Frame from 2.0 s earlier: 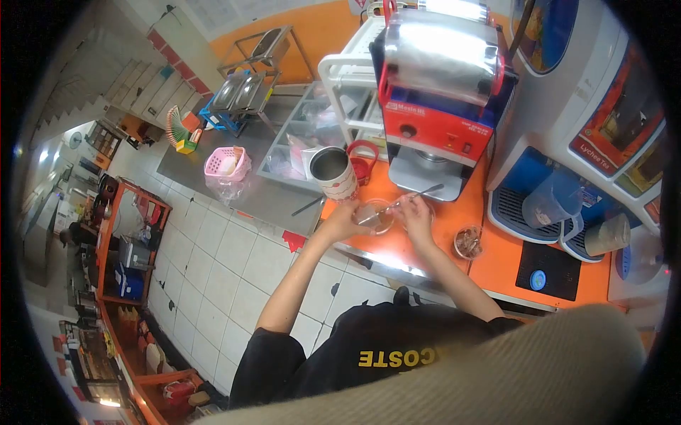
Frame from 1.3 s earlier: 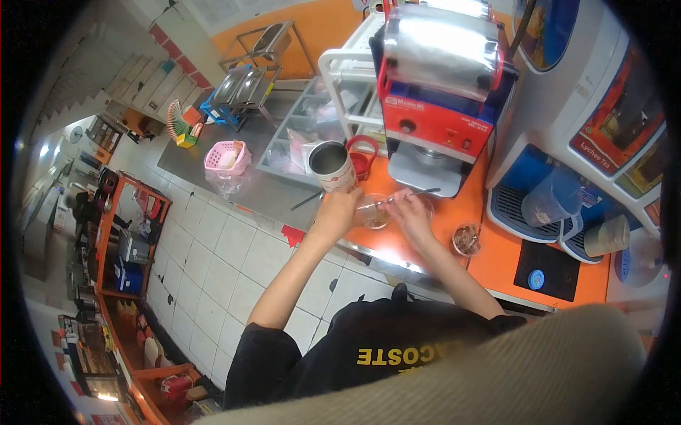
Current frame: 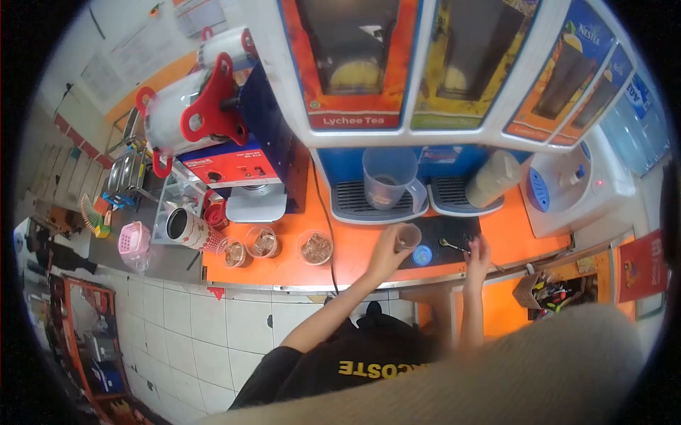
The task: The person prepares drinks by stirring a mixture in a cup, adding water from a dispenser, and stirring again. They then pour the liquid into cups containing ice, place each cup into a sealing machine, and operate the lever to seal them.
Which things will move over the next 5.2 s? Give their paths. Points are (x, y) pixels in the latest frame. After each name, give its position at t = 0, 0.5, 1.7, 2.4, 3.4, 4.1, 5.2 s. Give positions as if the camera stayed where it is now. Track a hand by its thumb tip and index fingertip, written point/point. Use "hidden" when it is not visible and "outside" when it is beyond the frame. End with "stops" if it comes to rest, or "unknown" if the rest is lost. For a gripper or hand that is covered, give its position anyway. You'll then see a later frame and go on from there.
translucent plastic pitcher: (389, 177) (383, 182) (266, 256) (259, 257) (225, 259) (296, 267) (363, 253)
left hand: (413, 249)/(407, 225) (406, 267)/(391, 240) (239, 273)/(213, 250) (242, 267)/(220, 242) (242, 264)/(225, 243) (248, 266)/(227, 242) (248, 274)/(220, 250)
right hand: (475, 242)/(479, 235) (403, 195)/(409, 187) (250, 248)/(255, 233) (247, 248)/(254, 235) (212, 255)/(214, 240) (297, 260)/(303, 247) (387, 247)/(398, 237)

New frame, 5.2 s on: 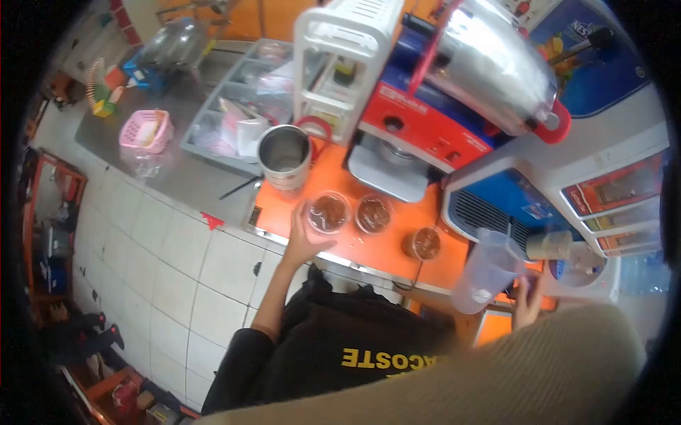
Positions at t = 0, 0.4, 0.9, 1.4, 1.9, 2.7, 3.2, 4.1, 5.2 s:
translucent plastic pitcher: (486, 272) (498, 258) (510, 240) (522, 223) stops
clear plastic cup of iced drink: (328, 214) (329, 210) (315, 211) stops
clear plastic cup of iced drink: (372, 214) (372, 214) (372, 214) (372, 214) (376, 213) (375, 215) (407, 173) hidden hidden
clear plastic cup of iced drink: (424, 243) (424, 245) (424, 246) (424, 248) (440, 252) (448, 252) stops
sliding metal cup sealer tray: (387, 171) (387, 171) (387, 171) (387, 171) (387, 171) (392, 181) (384, 212) (394, 160) hidden
left hand: (334, 243)/(305, 200) (352, 239)/(318, 198) (335, 220)/(300, 201) (376, 258)/(370, 237) (384, 232)/(372, 193) (393, 254)/(392, 174) (420, 197)/(407, 157) (533, 110)/(568, 37) (505, 43)/(512, 22)
right hand: (523, 281)/(526, 274) (435, 232)/(451, 211) (405, 252)/(424, 217) (421, 269)/(437, 229) (433, 263)/(452, 233) (395, 202)/(393, 194) (378, 245)/(374, 240) (404, 167)/(384, 164) outside

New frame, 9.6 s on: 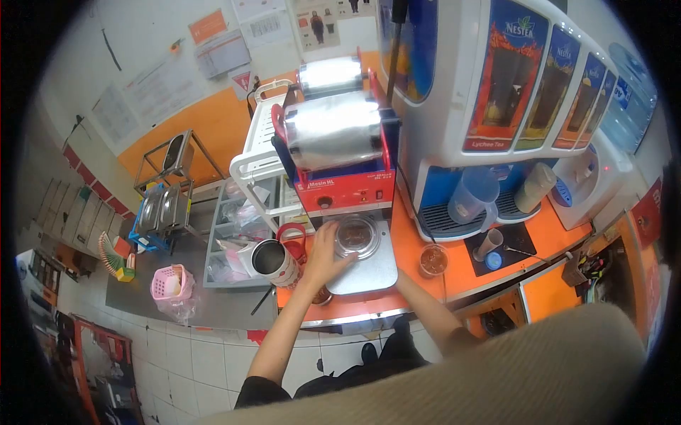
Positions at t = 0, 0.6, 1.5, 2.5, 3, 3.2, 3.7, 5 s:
clear plastic cup of iced drink: (355, 236) (355, 232) (552, 291) (552, 298) (552, 298) (552, 298) (552, 298) hidden
clear plastic cup of iced drink: (433, 260) (433, 260) (437, 263) (366, 220) (361, 231) (360, 233) (358, 233) hidden
left hand: (354, 256)/(336, 223) (363, 253)/(338, 217) (433, 283)/(448, 247) (371, 237)/(363, 197) (368, 244)/(352, 213) (368, 247)/(350, 218) (365, 251)/(352, 224) (355, 187)/(355, 147)
right hand: (363, 255)/(361, 243) (381, 263)/(380, 251) (540, 288)/(560, 291) (498, 282)/(517, 275) (393, 302)/(400, 288) (372, 301)/(370, 295) (365, 285)/(358, 290) (323, 60)/(337, 62)

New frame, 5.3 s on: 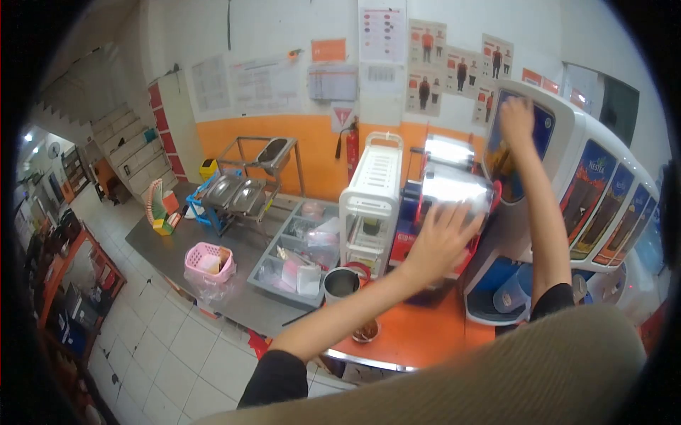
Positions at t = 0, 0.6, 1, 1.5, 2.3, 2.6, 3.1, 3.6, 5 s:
sliding metal cup sealer tray: hidden hidden hidden hidden (422, 280) (427, 283) (414, 312) (416, 316) (423, 314)
black-handled cup sealer lever: (507, 143) (527, 197) (488, 276) (514, 260) (516, 151) stops
left hand: (465, 257)/(480, 211) (468, 230)/(489, 184) (471, 228)/(486, 189) (471, 231)/(487, 188) (471, 236)/(485, 197) (471, 226)/(487, 198) (463, 243)/(487, 207) (416, 307)/(417, 278) (425, 301)/(419, 273)
right hand: (506, 111)/(507, 110) (548, 162)/(542, 171) (498, 310)/(491, 311) (540, 258)/(526, 263) (518, 230)/(522, 224) (420, 282)/(415, 283) (409, 338)/(409, 333) (423, 298)/(428, 288) (452, 313)/(456, 301)

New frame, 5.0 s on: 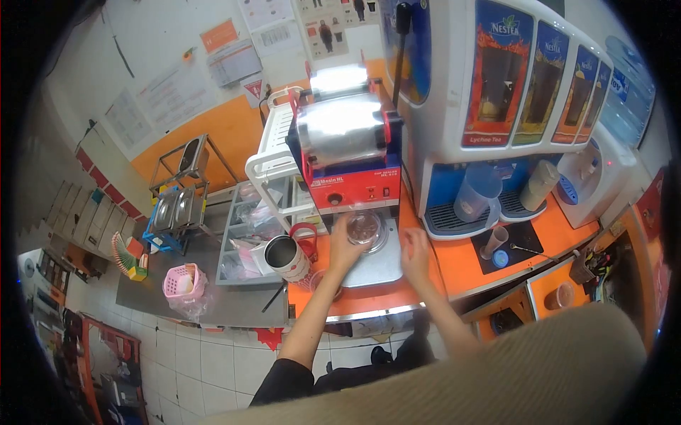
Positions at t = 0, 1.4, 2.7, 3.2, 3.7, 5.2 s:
clear plastic cup of iced drink: (320, 283) (320, 283) (322, 293) (358, 221) (363, 230) hidden
clear plastic cup of iced drink: (364, 228) (380, 296) (475, 261) stops
left hand: (372, 239)/(353, 213) (392, 313)/(362, 272) (344, 303)/(296, 276) (376, 231)/(343, 206) (367, 248)/(348, 213) (358, 155)/(364, 120)
right hand: (406, 241)/(406, 228) (380, 323)/(384, 280) (442, 295)/(460, 277) (414, 301)/(430, 280) (393, 293)/(395, 283) (323, 51)/(329, 56)

